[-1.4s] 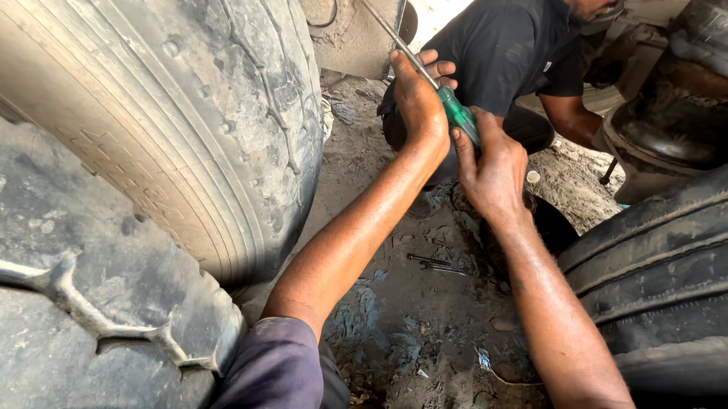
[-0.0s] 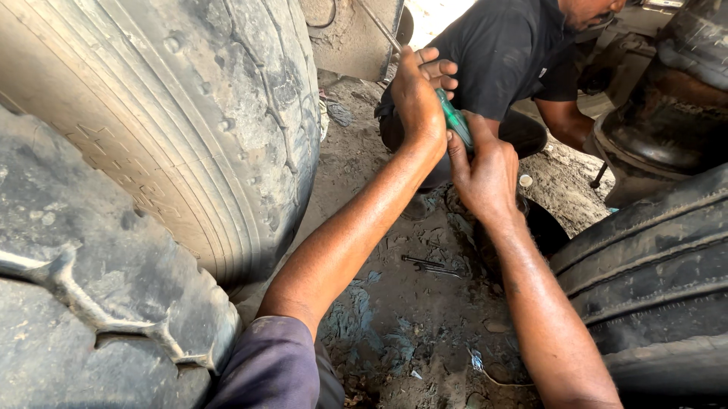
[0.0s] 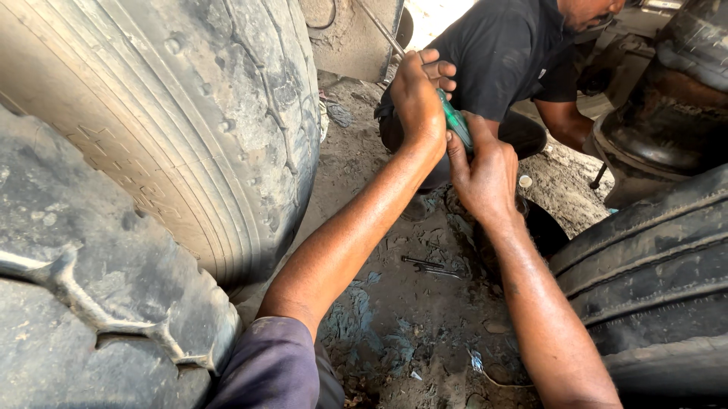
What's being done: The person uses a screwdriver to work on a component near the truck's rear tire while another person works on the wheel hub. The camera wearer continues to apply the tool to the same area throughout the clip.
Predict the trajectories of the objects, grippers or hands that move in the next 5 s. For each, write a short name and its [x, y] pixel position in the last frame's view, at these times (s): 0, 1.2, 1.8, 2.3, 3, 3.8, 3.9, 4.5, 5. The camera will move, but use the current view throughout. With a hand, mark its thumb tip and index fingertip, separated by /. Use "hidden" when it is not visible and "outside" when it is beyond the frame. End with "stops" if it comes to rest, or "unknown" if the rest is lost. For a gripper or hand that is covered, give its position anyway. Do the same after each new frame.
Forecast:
green-handled screwdriver: [441, 98] [440, 94] [442, 90] [441, 91] [449, 87] [464, 66] [469, 62] [461, 65] [457, 62]
left hand: [413, 56]/[438, 53] [410, 49]/[437, 53] [409, 45]/[439, 48] [410, 47]/[440, 53] [417, 51]/[447, 58] [429, 34]/[460, 52] [433, 31]/[466, 51] [426, 31]/[458, 49] [422, 30]/[454, 45]
right hand: [446, 133]/[459, 113] [450, 132]/[458, 113] [455, 129]/[467, 107] [454, 128]/[463, 108] [470, 123]/[476, 104] [512, 101]/[528, 89] [521, 100]/[540, 85] [507, 103]/[519, 82] [513, 106]/[520, 80]

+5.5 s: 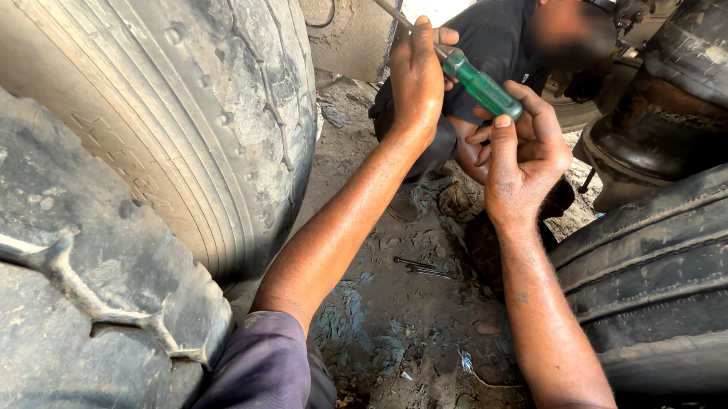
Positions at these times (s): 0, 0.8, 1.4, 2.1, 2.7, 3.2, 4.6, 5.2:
green-handled screwdriver: [452, 61] [449, 58] [432, 64] [449, 71] [451, 77] [440, 64] [425, 72] [436, 72]
left hand: [420, 28]/[451, 42] [416, 24]/[447, 39] [402, 21]/[436, 33] [418, 33]/[454, 46] [423, 40]/[455, 51] [409, 19]/[444, 29] [392, 24]/[427, 35] [404, 27]/[441, 39]
right hand: [504, 114]/[512, 85] [498, 108]/[504, 82] [461, 125]/[473, 92] [487, 113]/[498, 93] [485, 119]/[493, 101] [466, 122]/[476, 95] [449, 131]/[457, 99] [462, 128]/[467, 99]

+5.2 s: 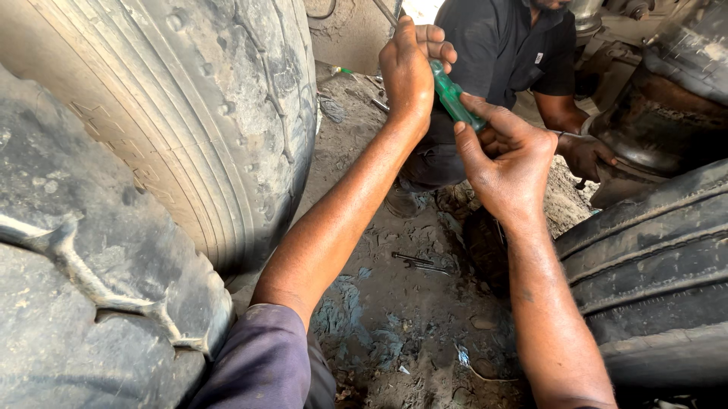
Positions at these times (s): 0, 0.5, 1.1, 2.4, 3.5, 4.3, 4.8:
left hand: [404, 24]/[441, 37] [391, 21]/[427, 33] [401, 22]/[436, 33] [403, 27]/[436, 39] [405, 31]/[435, 41] [408, 37]/[440, 50] [410, 39]/[439, 50]
right hand: [461, 125]/[467, 96] [446, 127]/[454, 95] [460, 124]/[467, 94] [459, 128]/[468, 98] [462, 132]/[470, 100] stops

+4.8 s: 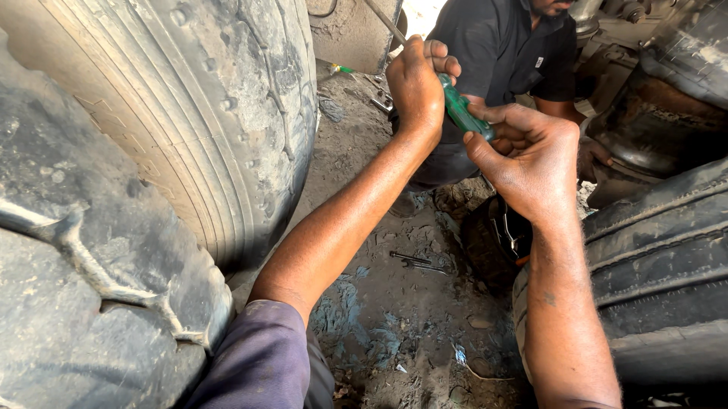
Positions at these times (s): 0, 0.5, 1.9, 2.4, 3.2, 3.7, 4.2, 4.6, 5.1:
green-handled screwdriver: [444, 82] [442, 84] [445, 89] [446, 93] [446, 97] [445, 101] stops
left hand: [415, 40]/[443, 52] [414, 41]/[442, 52] [417, 50]/[446, 60] [418, 57]/[444, 64] [420, 60]/[440, 65] [419, 61]/[440, 66] [419, 63]/[438, 67] [410, 57]/[436, 66] [417, 57]/[431, 56]
right hand: [469, 134]/[476, 107] [466, 135]/[473, 112] [476, 139]/[482, 115] [470, 131]/[481, 118] [463, 129]/[468, 109] [459, 131]/[457, 113] [455, 127]/[455, 109] [445, 118]/[448, 107] [447, 121]/[451, 107]

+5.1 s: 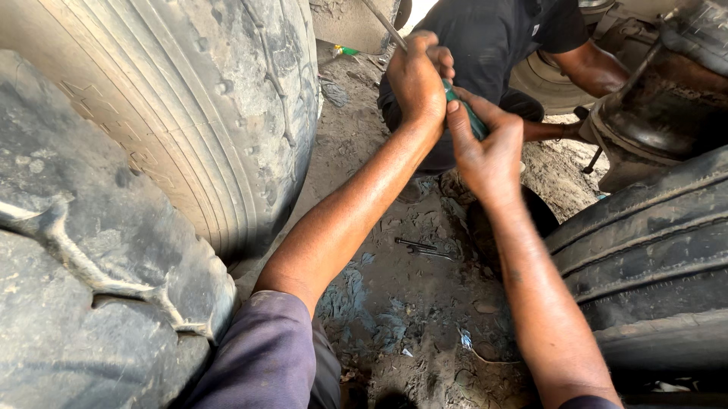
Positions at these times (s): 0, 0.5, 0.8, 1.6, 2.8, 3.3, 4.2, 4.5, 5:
green-handled screwdriver: [448, 89] [418, 113] [425, 114] [431, 106] [437, 105] [433, 107] [422, 106] [420, 112] [434, 108]
left hand: [424, 39]/[438, 38] [386, 61]/[383, 51] [395, 58]/[388, 46] [410, 53]/[402, 32] [405, 53]/[400, 41] [405, 55]/[402, 41] [401, 45]/[403, 33] [390, 51]/[394, 45] [405, 63]/[400, 44]
right hand: [453, 106]/[459, 91] [425, 133]/[428, 110] [432, 133]/[435, 111] [439, 125]/[443, 107] [445, 124]/[444, 110] [441, 128]/[444, 114] [424, 133]/[437, 110] [422, 136]/[432, 114] [443, 133]/[446, 122]

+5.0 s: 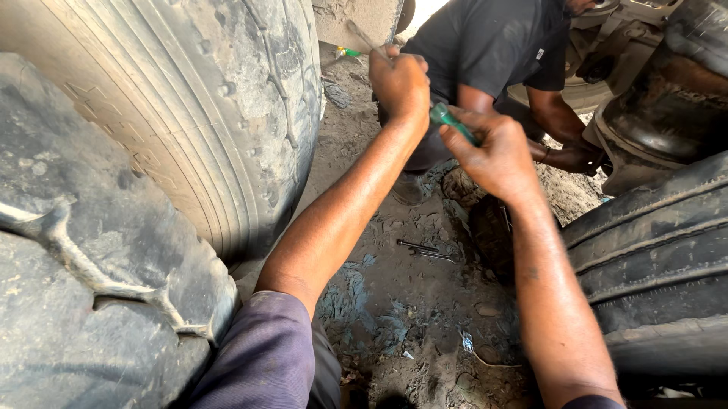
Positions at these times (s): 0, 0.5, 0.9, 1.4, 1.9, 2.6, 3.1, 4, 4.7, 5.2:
green-handled screwdriver: [436, 110] [456, 79] [478, 69] [468, 77] [456, 77] [468, 74] [474, 72] [454, 74] stops
left hand: [407, 65]/[401, 46] [416, 43]/[407, 35] [442, 33]/[441, 35] [443, 49]/[439, 41] [425, 40]/[421, 35] [439, 41]/[440, 44] [456, 47]/[454, 49] [433, 49]/[433, 46] stops
right hand: [445, 135]/[448, 124] [493, 101]/[501, 89] [529, 75]/[525, 82] [521, 86]/[515, 90] [509, 86]/[502, 92] [515, 84]/[523, 83] [514, 85]/[520, 88] [484, 90]/[489, 88] [489, 82]/[489, 87] [491, 84]/[482, 106]

